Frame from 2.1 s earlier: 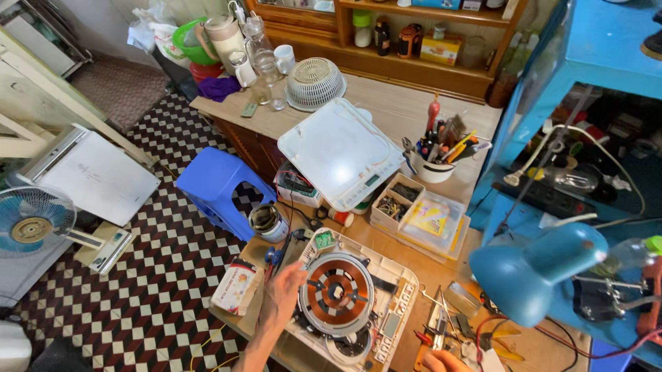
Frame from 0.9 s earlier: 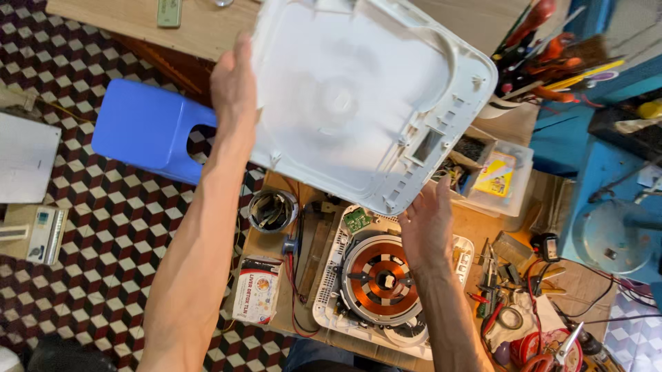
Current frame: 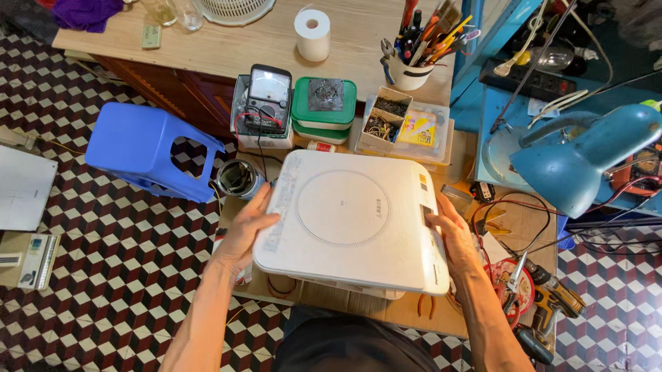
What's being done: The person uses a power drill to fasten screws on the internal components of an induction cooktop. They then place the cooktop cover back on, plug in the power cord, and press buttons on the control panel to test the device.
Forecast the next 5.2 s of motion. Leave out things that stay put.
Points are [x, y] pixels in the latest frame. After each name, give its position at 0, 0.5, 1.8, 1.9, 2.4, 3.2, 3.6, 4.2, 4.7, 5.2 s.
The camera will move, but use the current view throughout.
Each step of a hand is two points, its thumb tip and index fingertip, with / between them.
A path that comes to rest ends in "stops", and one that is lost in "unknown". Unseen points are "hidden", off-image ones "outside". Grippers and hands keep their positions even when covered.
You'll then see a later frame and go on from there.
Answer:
white induction cooktop cover: [354, 221] [363, 250] [351, 197] [352, 199] [360, 191] [346, 197] [336, 203] [366, 201] [355, 202] [322, 201]
left hand: [278, 214]/[270, 184] [313, 243]/[302, 233] [309, 207]/[293, 199] [310, 207]/[293, 200] [309, 215]/[298, 206] [284, 246]/[282, 245] [278, 264]/[277, 263] [321, 195]/[310, 190] [310, 197]/[299, 191] [292, 168]/[284, 174]
right hand: [430, 218]/[431, 188] [415, 242]/[422, 229] [392, 206]/[405, 198] [395, 212]/[407, 207] [394, 206]/[421, 189] [314, 224]/[323, 196] [280, 244]/[278, 217] [388, 235]/[411, 222] [345, 233]/[360, 210] [318, 200]/[333, 175]

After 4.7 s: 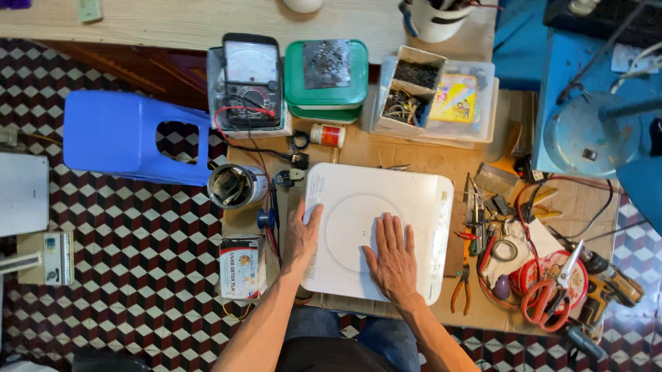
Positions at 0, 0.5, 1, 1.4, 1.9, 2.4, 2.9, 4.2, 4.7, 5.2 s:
white induction cooktop cover: [375, 232] [361, 244] [368, 244] [361, 243] [355, 243] [358, 244] [358, 242] [372, 229] stops
black power cord plug: [299, 160] [305, 173] [307, 168] [308, 179] [297, 181] [299, 183] [296, 181] [309, 160] stops
left hand: [319, 208]/[307, 197] [295, 166]/[287, 172] [291, 159]/[296, 168] [297, 168]/[301, 168] [291, 172]/[300, 174] [300, 180]/[305, 185] [299, 176]/[295, 188] [320, 212]/[294, 196] [351, 297]/[319, 290] [376, 280]/[346, 265]
right hand: [365, 248]/[381, 220] [329, 212]/[344, 179] [327, 199]/[340, 176] [320, 202]/[334, 183] [310, 209]/[320, 189] [312, 208]/[321, 186] [313, 209]/[321, 186] [457, 287]/[467, 275] [457, 280]/[454, 258] [460, 291]/[454, 269]

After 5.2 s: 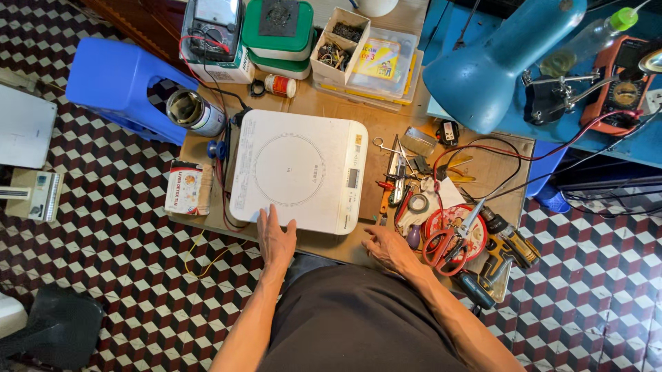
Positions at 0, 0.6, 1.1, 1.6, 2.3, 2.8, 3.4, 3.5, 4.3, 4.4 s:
left hand: [294, 222]/[271, 205] [261, 207]/[247, 209] [251, 199]/[235, 204] [251, 200]/[230, 200] [334, 276]/[325, 267] [326, 233]/[303, 217] [340, 189]/[323, 164] [366, 201]/[359, 177] [345, 223]/[336, 217] [336, 230]/[324, 218]
right hand: [364, 241]/[367, 227] [374, 141]/[376, 123] [361, 133]/[362, 126] [373, 149]/[371, 140] [382, 212]/[377, 204] [394, 252]/[389, 233] [470, 265]/[470, 258] [494, 239]/[489, 232] [506, 226]/[515, 215] [490, 221]/[503, 206]

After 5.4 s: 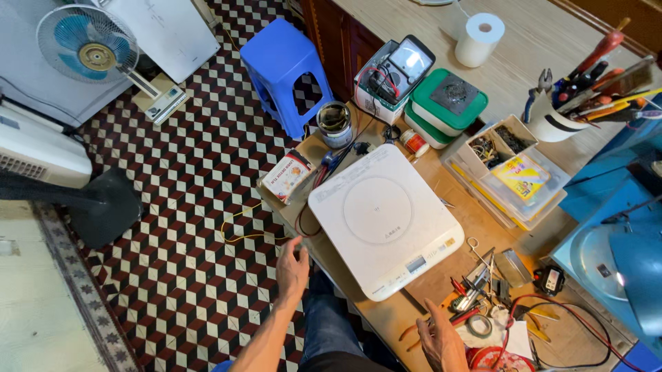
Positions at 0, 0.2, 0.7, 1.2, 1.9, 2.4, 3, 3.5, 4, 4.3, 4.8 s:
white induction cooktop cover: [385, 220] [385, 220] [385, 220] [377, 220] [403, 237] [385, 215] stops
dark square metal plate: [454, 93] [454, 93] [454, 93] [454, 93] [454, 93] [454, 93] [454, 93] [454, 93] [468, 86] [400, 173] [385, 200]
left hand: [306, 247]/[299, 237] [289, 200]/[264, 169] [290, 181]/[276, 136] [342, 173]/[332, 166] [355, 187]/[339, 191] [352, 171]/[338, 173] [359, 173]/[340, 167] [480, 98]/[462, 61] [475, 98]/[461, 63] [398, 186]/[409, 146] [383, 216]/[388, 175]
right hand: [418, 319]/[428, 296] [388, 292]/[399, 267] [350, 256]/[367, 242] [421, 275]/[411, 281] [467, 245]/[455, 257] [448, 245]/[431, 254] [441, 245]/[425, 255] [426, 273]/[444, 288] [441, 283]/[457, 298] [428, 284]/[443, 296] [383, 314]/[405, 328]

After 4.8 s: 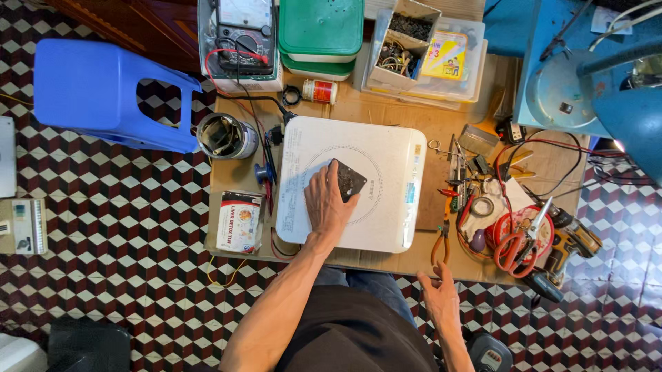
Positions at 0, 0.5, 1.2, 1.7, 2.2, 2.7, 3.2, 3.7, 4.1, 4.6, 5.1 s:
dark square metal plate: [345, 181] [343, 194] stops
left hand: [357, 199]/[332, 163] [339, 220]/[303, 205] [366, 315]/[354, 309] [405, 295]/[391, 286] [405, 296]/[391, 286] [410, 289]/[396, 280] [390, 266]/[365, 260] [369, 252]/[347, 245] [366, 257]/[341, 248] [367, 257]/[345, 246] [382, 272]/[355, 248]
right hand: [420, 273]/[441, 262] [433, 246]/[436, 228] [436, 196]/[428, 188] [444, 191]/[422, 169] [440, 187]/[426, 174] [442, 188]/[425, 175] [434, 184]/[425, 178] [427, 156]/[414, 133] [434, 166]/[416, 142] [438, 209]/[424, 194] [436, 215]/[422, 201]

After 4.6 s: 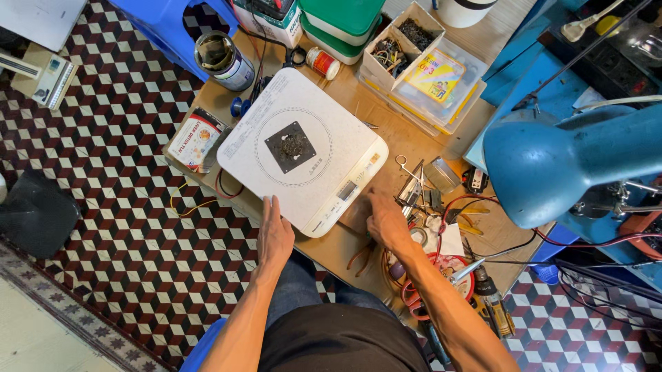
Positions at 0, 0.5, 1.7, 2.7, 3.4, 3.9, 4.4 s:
left hand: [285, 218]/[272, 196] [289, 235]/[278, 201] stops
right hand: [375, 215]/[369, 194] [375, 225]/[369, 205] [374, 226]/[368, 207] [372, 226]/[367, 206] [374, 197]/[371, 175] [358, 209]/[353, 195] [359, 219]/[354, 205]

